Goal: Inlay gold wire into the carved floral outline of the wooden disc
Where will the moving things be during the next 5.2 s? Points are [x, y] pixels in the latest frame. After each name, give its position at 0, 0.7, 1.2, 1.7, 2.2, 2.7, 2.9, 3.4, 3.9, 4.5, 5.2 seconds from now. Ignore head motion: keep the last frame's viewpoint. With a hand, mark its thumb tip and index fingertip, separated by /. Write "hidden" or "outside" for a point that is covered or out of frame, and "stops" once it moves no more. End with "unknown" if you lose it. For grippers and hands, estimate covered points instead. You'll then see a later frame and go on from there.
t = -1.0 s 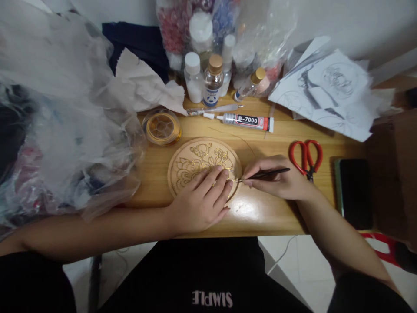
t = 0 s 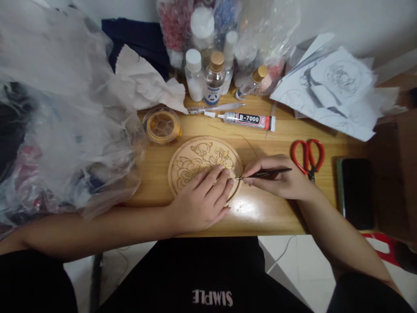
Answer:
black tweezers: [265, 174] [274, 165] [290, 169] [254, 203] stops
right hand: [245, 181]/[245, 181] [249, 171]/[252, 170] [268, 161]/[263, 154] [246, 196]/[235, 178] [246, 195]/[235, 178] [244, 196]/[237, 179] [246, 195]/[237, 179] [247, 194]/[237, 179] [247, 195]/[238, 176] stops

